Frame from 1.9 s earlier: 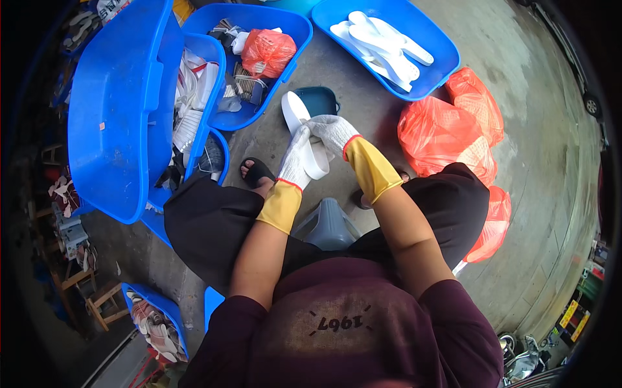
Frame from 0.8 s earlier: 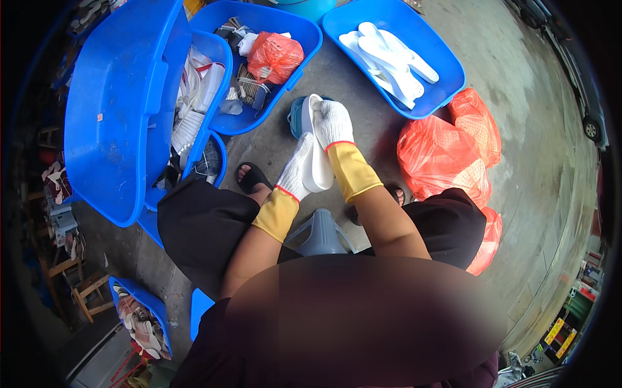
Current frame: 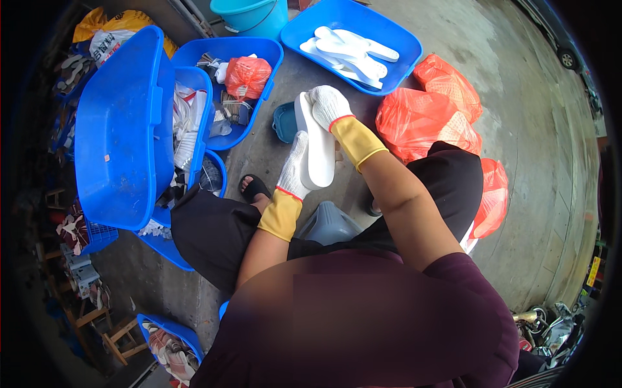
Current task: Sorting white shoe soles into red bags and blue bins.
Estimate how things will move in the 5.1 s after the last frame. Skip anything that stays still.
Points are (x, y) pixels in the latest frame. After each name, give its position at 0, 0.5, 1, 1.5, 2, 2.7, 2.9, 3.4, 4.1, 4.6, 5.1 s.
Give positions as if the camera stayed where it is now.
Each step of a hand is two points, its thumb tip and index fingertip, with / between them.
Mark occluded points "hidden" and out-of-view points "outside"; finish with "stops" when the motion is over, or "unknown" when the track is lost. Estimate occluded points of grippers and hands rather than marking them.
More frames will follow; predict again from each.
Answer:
white shoe sole: (315, 141) (298, 134) (307, 135) (328, 149) (312, 130) (331, 47) (336, 34) (348, 67) stops
white shoe sole: hidden hidden hidden hidden hidden (464, 178) (464, 178) (455, 178) (297, 133) (271, 154) (279, 143)
left hand: (302, 135)/(326, 131) (280, 131)/(300, 122) (294, 126)/(314, 120) (318, 131)/(341, 135) (304, 122)/(327, 121) (346, 34)/(360, 40) (338, 19)/(347, 29) (338, 98)/(334, 100) (264, 124)/(291, 116) (261, 155)/(275, 153) (267, 144)/(285, 141)
right hand: (314, 101)/(310, 102) (298, 145)/(297, 146) (318, 136)/(314, 133) (324, 106)/(317, 103) (323, 153)/(321, 151) (421, 70)/(417, 60) (457, 155)/(455, 143) (450, 179)/(450, 177) (298, 138)/(289, 137) (303, 133)/(296, 131) (299, 124)/(291, 124)

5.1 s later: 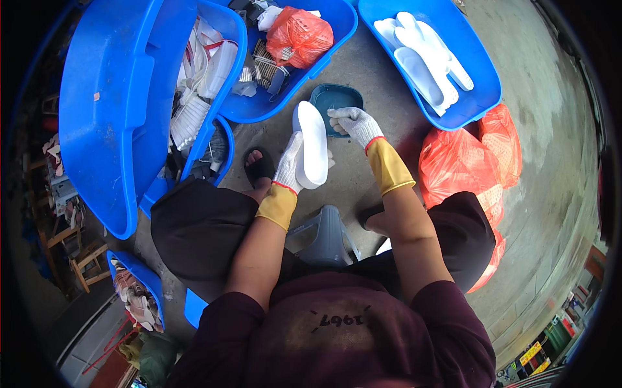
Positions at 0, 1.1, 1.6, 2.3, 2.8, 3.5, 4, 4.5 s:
white shoe sole: (311, 145) (343, 162) (346, 158) (347, 143) (347, 147) (427, 17) (427, 75) (427, 75)
white shoe sole: hidden hidden hidden hidden hidden hidden (437, 242) (483, 262)
left hand: (295, 133)/(317, 134) (341, 160)/(363, 155) (339, 147)/(367, 149) (336, 147)/(367, 152) (355, 150)/(376, 146) (439, 7)/(434, 22) (393, 133)/(379, 127) (443, 173)/(438, 148)
right hand: (340, 118)/(331, 114) (358, 134)/(353, 132) (354, 149)/(348, 142) (335, 195)/(330, 192) (372, 133)/(370, 131) (506, 236)/(509, 221) (418, 232)/(436, 247) (474, 258)/(477, 254)

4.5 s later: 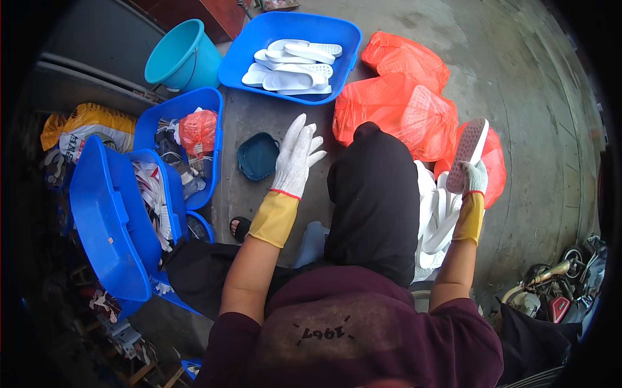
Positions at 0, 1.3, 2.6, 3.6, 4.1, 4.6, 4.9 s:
white shoe sole: (467, 155) (255, 191) (271, 174) (253, 165) (268, 171) (254, 83) (296, 64)
left hand: (298, 131)/(297, 120) (242, 187)/(260, 182) (251, 168)/(267, 156) (236, 161)/(258, 151) (249, 157)/(272, 150) (251, 68)/(269, 73) (260, 43)/(263, 55)
right hand: (456, 161)/(456, 155) (268, 159)/(260, 158) (268, 162)/(268, 163) (261, 191)/(261, 188) (256, 132)/(253, 127) (324, 116)/(313, 108) (465, 187)/(485, 188)

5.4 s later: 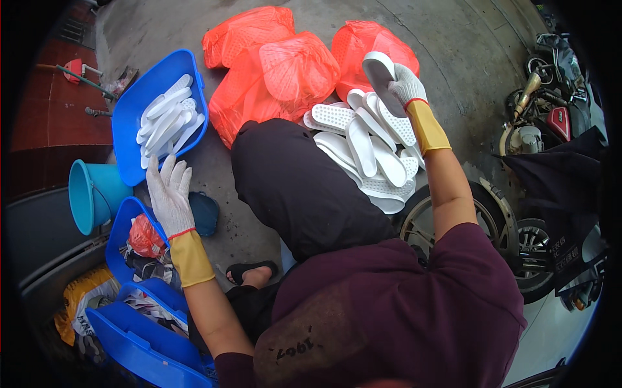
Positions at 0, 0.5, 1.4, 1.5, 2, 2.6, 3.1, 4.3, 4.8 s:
white shoe sole: (385, 83) (190, 229) (202, 241) (202, 237) (210, 235) (215, 227) (219, 219) (223, 214) (235, 194)
left hand: (148, 171)/(158, 158) (165, 239)/(180, 209) (194, 263)/(198, 241) (194, 264)/(198, 241) (197, 262)/(206, 236) (199, 262)/(210, 238) (198, 255)/(211, 229) (200, 251)/(217, 225) (208, 223)/(221, 203)
right hand: (389, 87)/(387, 76) (181, 235)/(170, 237) (204, 244)/(206, 240) (216, 250)/(210, 246) (197, 247)/(197, 248) (196, 225)/(192, 229) (194, 234)/(191, 241) (218, 222)/(215, 223) (191, 190)/(188, 191)

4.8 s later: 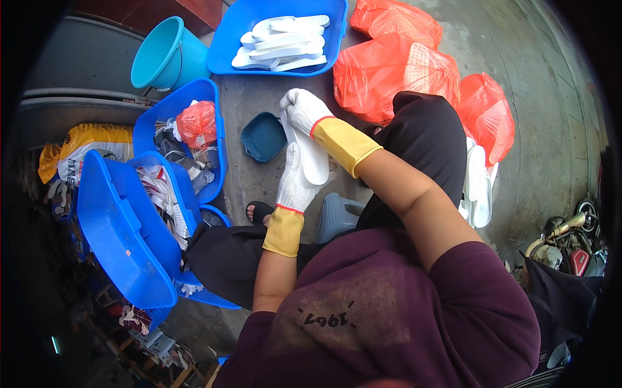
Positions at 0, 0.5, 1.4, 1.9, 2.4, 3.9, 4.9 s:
white shoe sole: (306, 143) (282, 133) (257, 122) (270, 57) (270, 57) (270, 57) hidden
white shoe sole: hidden hidden hidden (474, 167) (471, 169) (483, 114) (272, 181)
left hand: (286, 149)/(307, 139) (265, 153)/(286, 140) (241, 124)/(270, 108) (255, 83)/(250, 91) (286, 137)/(287, 138) (257, 126)/(260, 117) (255, 178)/(266, 167)
right hand: (287, 110)/(281, 109) (268, 153)/(276, 153) (260, 158)/(266, 158) (465, 161)/(482, 149) (458, 175)/(480, 158) (485, 106)/(487, 102) (259, 171)/(257, 166)

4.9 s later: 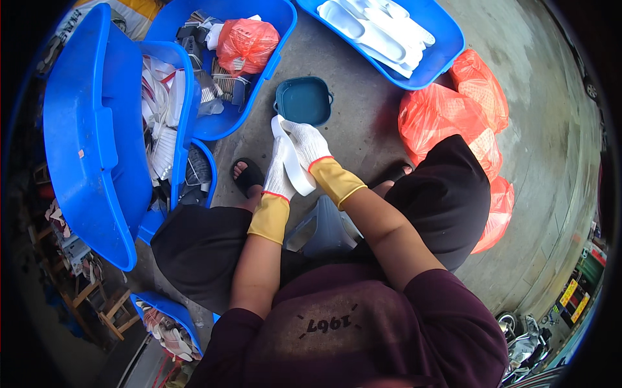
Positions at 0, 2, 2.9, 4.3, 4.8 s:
white shoe sole: (293, 155) (322, 155) (334, 148) (321, 81) (428, 23)
left hand: (278, 142)/(294, 135) (306, 148)/(333, 139) (333, 144)/(355, 142) (331, 83)/(335, 77) (472, 65)/(469, 23)
right hand: (287, 136)/(286, 129) (313, 115)/(314, 112) (357, 117)/(356, 114) (349, 126)/(343, 130) (521, 61)/(527, 54)

